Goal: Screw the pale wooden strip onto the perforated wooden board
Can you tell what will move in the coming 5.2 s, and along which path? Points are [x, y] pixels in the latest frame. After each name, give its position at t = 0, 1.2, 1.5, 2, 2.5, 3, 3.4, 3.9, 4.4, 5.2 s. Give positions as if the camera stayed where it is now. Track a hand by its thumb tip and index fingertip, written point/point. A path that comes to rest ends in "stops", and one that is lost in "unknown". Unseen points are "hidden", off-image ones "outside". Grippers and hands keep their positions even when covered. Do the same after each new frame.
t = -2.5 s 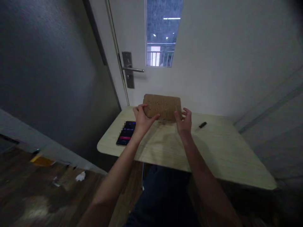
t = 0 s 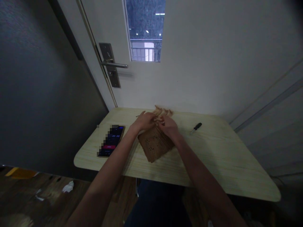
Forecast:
pale wooden strip: [158, 120] [170, 125] [174, 127] [174, 129] [169, 130] stops
left hand: [154, 123]/[158, 118] [162, 132]/[167, 131] [170, 139]/[175, 135] [166, 127]/[165, 128] [157, 128]/[159, 126] [156, 125]/[156, 124] [137, 119]/[137, 119] [136, 118]/[136, 119] [166, 117]/[168, 117] [166, 120]/[168, 119]
right hand: [158, 122]/[160, 119] [176, 119]/[174, 114] [177, 121]/[175, 120] [175, 121]/[174, 121] [170, 121]/[169, 123] [169, 120]/[167, 121] [169, 120]/[167, 121] [170, 119]/[167, 121] [173, 119]/[169, 119] [168, 121]/[169, 116]

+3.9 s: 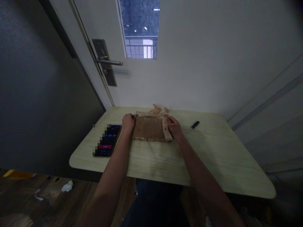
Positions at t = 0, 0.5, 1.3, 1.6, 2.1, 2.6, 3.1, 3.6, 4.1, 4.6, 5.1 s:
black-handled screwdriver: [194, 127] [194, 127] [194, 127] [194, 127] [194, 127] [194, 127] [194, 127] [194, 127] [194, 127] [196, 123] [188, 117]
left hand: [134, 118]/[134, 118] [163, 116]/[165, 115] [163, 119]/[166, 118] [164, 121]/[167, 120] stops
right hand: [167, 118]/[165, 120] [171, 118]/[166, 118] [165, 120]/[166, 115] [166, 118]/[167, 116] [166, 118]/[167, 116] [167, 118]/[167, 116] [166, 118]/[167, 116] [166, 117]/[167, 115] [166, 117]/[166, 114] [188, 120]/[193, 119] [186, 117]/[188, 118]

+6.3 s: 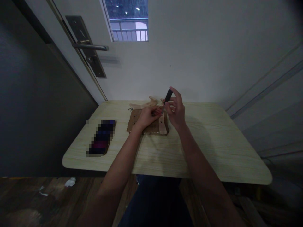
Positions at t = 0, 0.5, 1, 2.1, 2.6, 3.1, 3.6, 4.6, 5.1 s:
right hand: [165, 102]/[171, 89] [161, 100]/[163, 92] [164, 100]/[164, 90] [162, 101]/[168, 90] [165, 100]/[167, 90] [164, 99]/[166, 90] [163, 100]/[168, 89] [162, 101]/[167, 90] [162, 101]/[169, 88]

